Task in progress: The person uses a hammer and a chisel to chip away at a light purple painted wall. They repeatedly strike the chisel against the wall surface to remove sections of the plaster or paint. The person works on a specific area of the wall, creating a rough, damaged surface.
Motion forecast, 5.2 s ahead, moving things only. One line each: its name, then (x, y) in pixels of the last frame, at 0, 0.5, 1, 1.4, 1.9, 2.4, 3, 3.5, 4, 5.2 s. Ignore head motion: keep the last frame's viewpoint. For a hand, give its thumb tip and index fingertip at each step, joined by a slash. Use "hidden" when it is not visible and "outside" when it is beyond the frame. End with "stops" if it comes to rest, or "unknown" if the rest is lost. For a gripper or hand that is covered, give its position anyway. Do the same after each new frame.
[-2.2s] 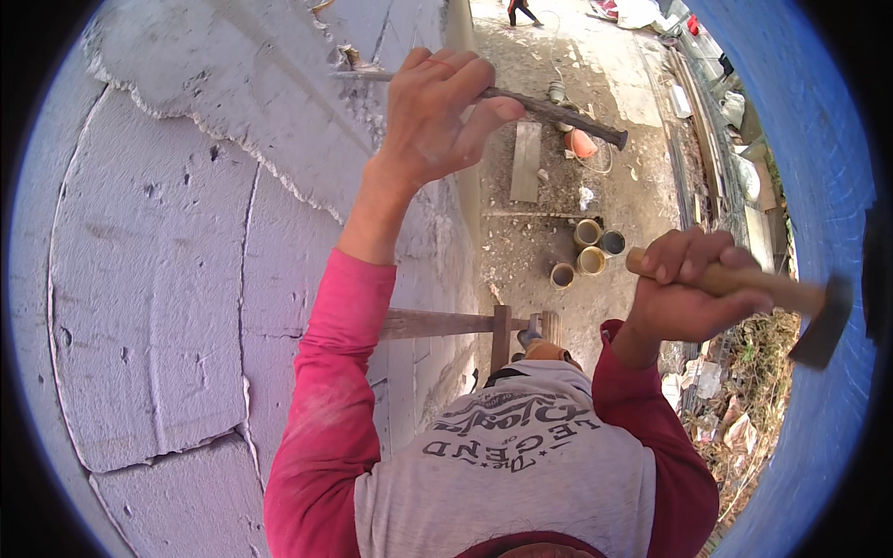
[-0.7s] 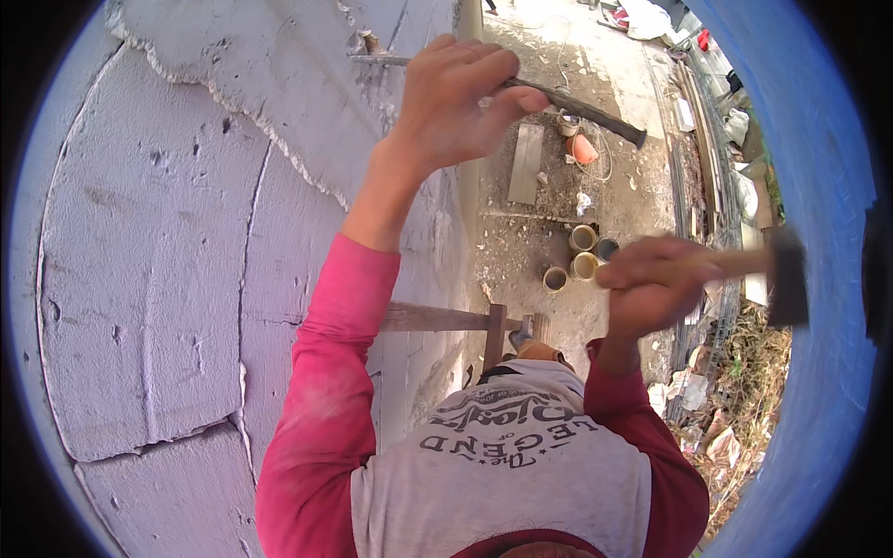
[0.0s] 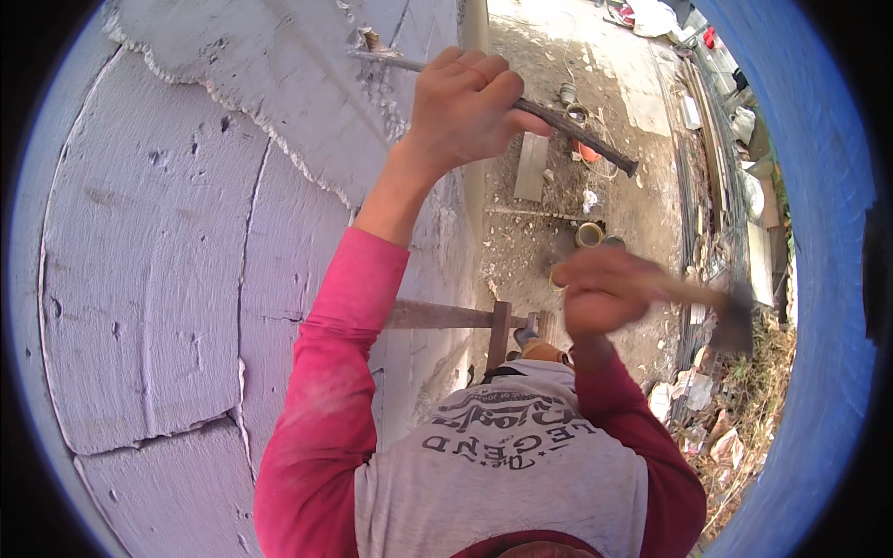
long steel chisel: (513, 100) (516, 102) (485, 79) (512, 95) (506, 74) (447, 47) (287, 52) (286, 53) (293, 50) (311, 69)
wooden-handled hatchet hammer: (677, 292) (631, 232) (648, 225) (707, 247) (597, 210) (620, 142) (477, 85) (476, 55) (440, 51) (465, 126)
left hand: (552, 127)/(494, 99) (552, 126)/(501, 97) (525, 103)/(477, 93) (558, 124)/(499, 98) (520, 77)/(478, 78) (461, 49)/(454, 97) (247, 25)/(294, 89) (254, 26)/(301, 84) (268, 28)/(305, 87) (325, 86)/(350, 93)
right hand: (659, 291)/(612, 255) (634, 259)/(588, 267) (629, 252)/(589, 263) (701, 260)/(654, 244) (608, 243)/(570, 263) (623, 167)/(591, 173) (441, 84)/(439, 88) (435, 68)/(430, 81) (418, 75)/(426, 67) (464, 135)/(460, 155)

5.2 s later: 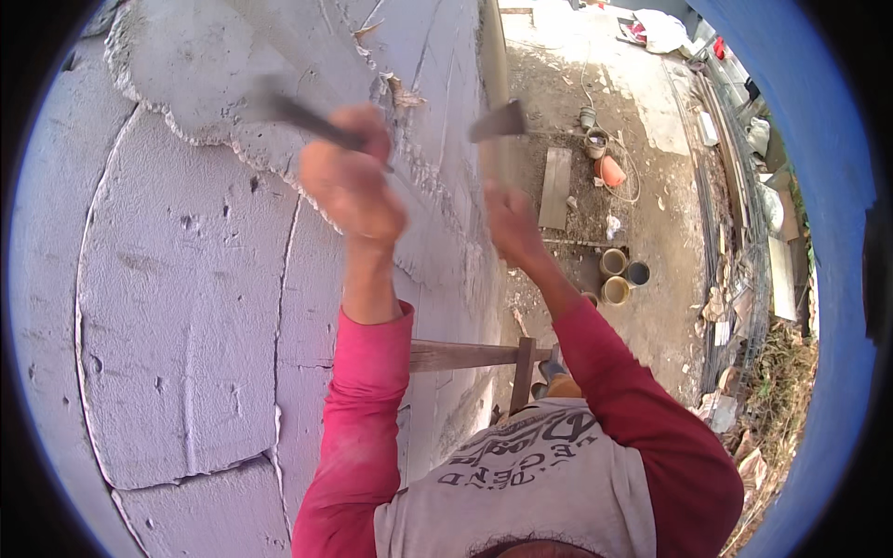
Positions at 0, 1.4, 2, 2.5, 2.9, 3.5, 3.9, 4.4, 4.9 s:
long steel chisel: (342, 139) (539, 186) (537, 187) (528, 191) (514, 192) (512, 181) (533, 204) (529, 194) (496, 182)
wooden-handled hatchet hammer: (493, 170) (648, 333) (656, 331) (633, 305) (715, 371) (600, 305) (682, 303) (662, 340) (594, 286)
left hand: (359, 171)/(381, 157) (570, 166)/(527, 181) (564, 156)/(517, 179) (552, 148)/(507, 177) (547, 150)/(500, 181) (543, 146)/(496, 172) (571, 185)/(516, 197) (572, 183)/(525, 190) (545, 175)/(504, 180)
right hand: (491, 181)/(487, 199) (632, 359)/(603, 337) (630, 336)/(600, 332) (625, 338)/(592, 328) (699, 384)/(652, 351) (595, 332)/(574, 331) (662, 317)/(625, 311) (643, 363)/(604, 335) (591, 315)/(568, 327)

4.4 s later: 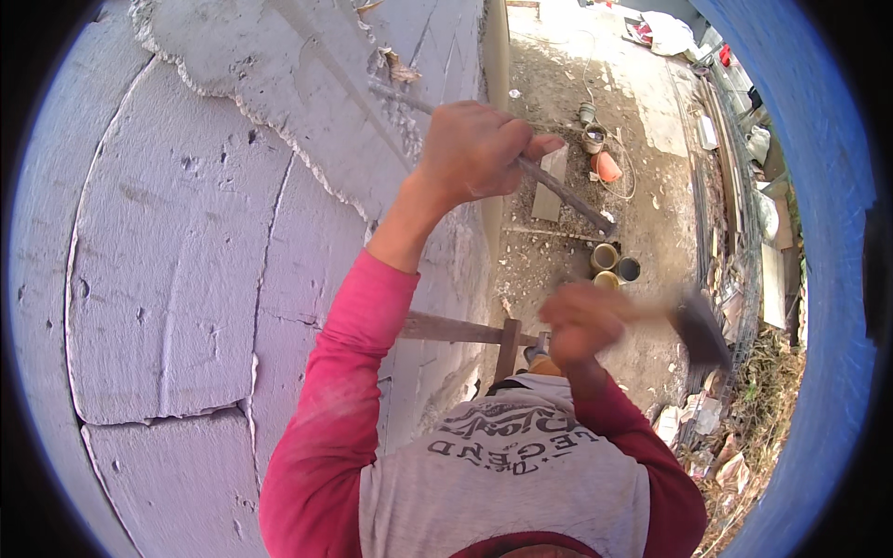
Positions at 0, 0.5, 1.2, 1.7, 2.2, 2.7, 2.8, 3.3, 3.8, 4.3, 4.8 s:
long steel chisel: (511, 158) (480, 147) (504, 146) (516, 136) (508, 128) (512, 132) (502, 129) (513, 131) (511, 134) (506, 130) (511, 125)
wooden-handled hatchet hammer: (642, 308) (576, 255) (675, 278) (693, 269) (695, 293) (598, 236) (595, 231) (688, 281) (728, 330) (716, 358) (704, 280)
left hand: (553, 149)/(507, 154) (528, 142)/(488, 145) (535, 132)/(495, 136) (537, 131)/(514, 131) (539, 125)/(509, 127) (539, 123)/(502, 123) (534, 128)/(500, 127) (561, 137)/(516, 135) (550, 126)/(507, 129) (553, 125)/(502, 128) (543, 117)/(501, 117)
right hand: (622, 330)/(584, 302) (572, 283)/(549, 297) (665, 293)/(621, 271) (692, 283)/(647, 259) (658, 275)/(628, 277) (593, 265)/(566, 281) (592, 257)/(565, 279) (675, 293)/(631, 276) (728, 350)/(692, 297) (714, 362)/(679, 311) (703, 309)/(650, 267)

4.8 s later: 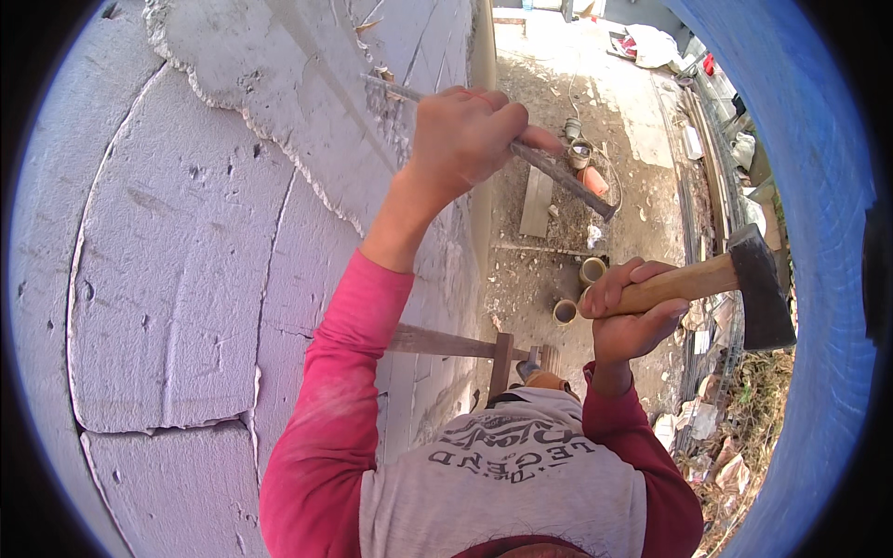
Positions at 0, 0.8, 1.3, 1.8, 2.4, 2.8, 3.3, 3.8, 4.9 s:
long steel chisel: (505, 142) (524, 94) (508, 115) (508, 114) (504, 117) (507, 98) (509, 115) (505, 108) (498, 99)
wooden-handled hatchet hammer: (692, 282) (711, 255) (671, 236) (683, 243) (674, 237) (588, 227) (679, 255) (750, 324) (738, 275)
left hand: (536, 135)/(497, 135) (553, 101)/(519, 91) (531, 103)/(493, 113) (528, 106)/(496, 111) (513, 93)/(485, 107) (519, 84)/(491, 96) (539, 99)/(491, 108) (535, 98)/(488, 106) (529, 88)/(482, 100)
right hand: (693, 309)/(640, 273) (721, 285)/(657, 245) (678, 260)/(615, 251) (685, 267)/(620, 256) (674, 268)/(625, 249) (588, 258)/(565, 261) (665, 277)/(626, 266) (733, 322)/(690, 290) (719, 284)/(685, 262)

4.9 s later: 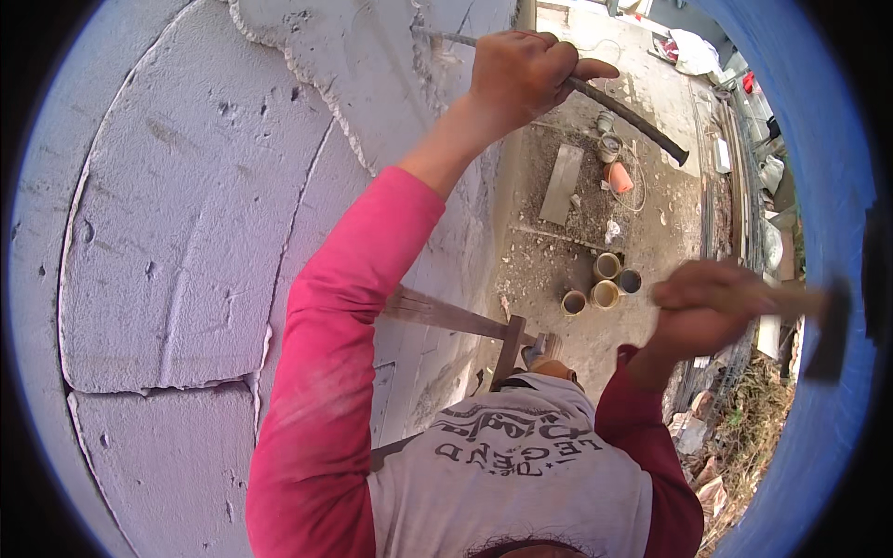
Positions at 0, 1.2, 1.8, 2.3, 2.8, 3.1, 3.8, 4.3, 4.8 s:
long steel chisel: (564, 78) (559, 82) (565, 82) (522, 55) (571, 99) (593, 108) (585, 105) (580, 97) (572, 86)
wooden-handled hatchet hammer: (770, 300) (710, 276) (675, 264) (621, 228) (695, 239) (680, 230) (759, 363) (660, 244) (751, 291)
left hand: (595, 73)/(547, 76) (597, 69)/(543, 72) (604, 69)/(551, 71) (547, 39)/(514, 50) (605, 94)/(566, 87) (632, 104)/(577, 99) (612, 87)/(565, 96) (607, 82)/(561, 92) (599, 66)/(555, 80)
right hand: (751, 305)/(724, 277) (677, 280)/(636, 271) (672, 284)/(628, 282) (611, 260)/(588, 268) (691, 259)/(645, 252) (681, 251)/(643, 242) (756, 397)/(753, 324) (633, 265)/(603, 276) (730, 299)/(676, 284)

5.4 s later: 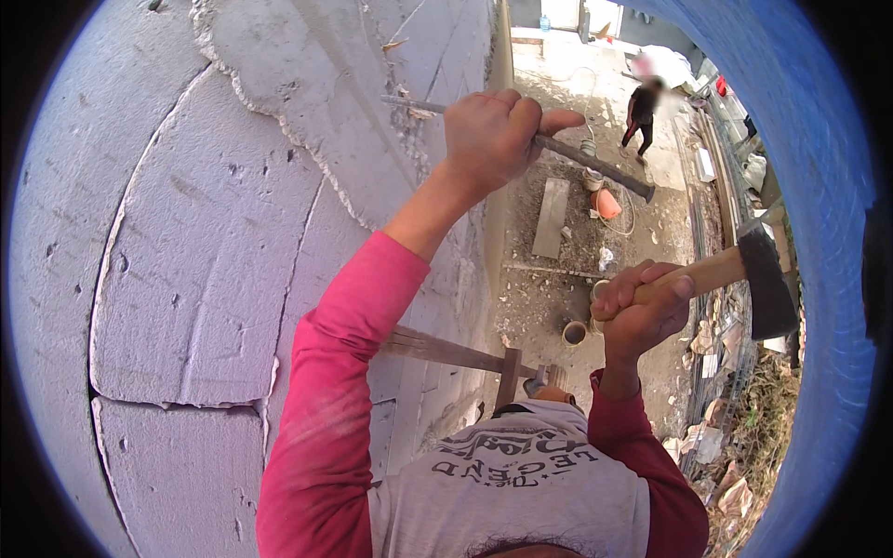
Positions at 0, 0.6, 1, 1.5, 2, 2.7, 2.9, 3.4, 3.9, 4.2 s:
long steel chisel: (533, 137) (524, 127) (523, 135) (539, 141) (534, 135) (529, 120) (527, 116) (526, 107) (529, 109) (525, 103)
wooden-handled hatchet hammer: (705, 275) (694, 253) (713, 265) (700, 265) (635, 242) (713, 265) (727, 254) (684, 231) (739, 263) (643, 231)
left hand: (567, 119)/(516, 134) (552, 106)/(504, 125) (548, 121)/(511, 136) (569, 122)/(524, 135) (563, 120)/(522, 133) (565, 107)/(522, 116) (556, 107)/(521, 113) (550, 93)/(514, 99) (548, 100)/(515, 107) (556, 91)/(516, 102)
right hand: (691, 283)/(648, 274) (670, 273)/(622, 275) (694, 280)/(648, 274) (684, 272)/(646, 276) (608, 261)/(577, 287) (706, 282)/(657, 268) (737, 290)/(675, 259) (657, 260)/(621, 259) (715, 277)/(672, 263) (614, 261)/(574, 270)

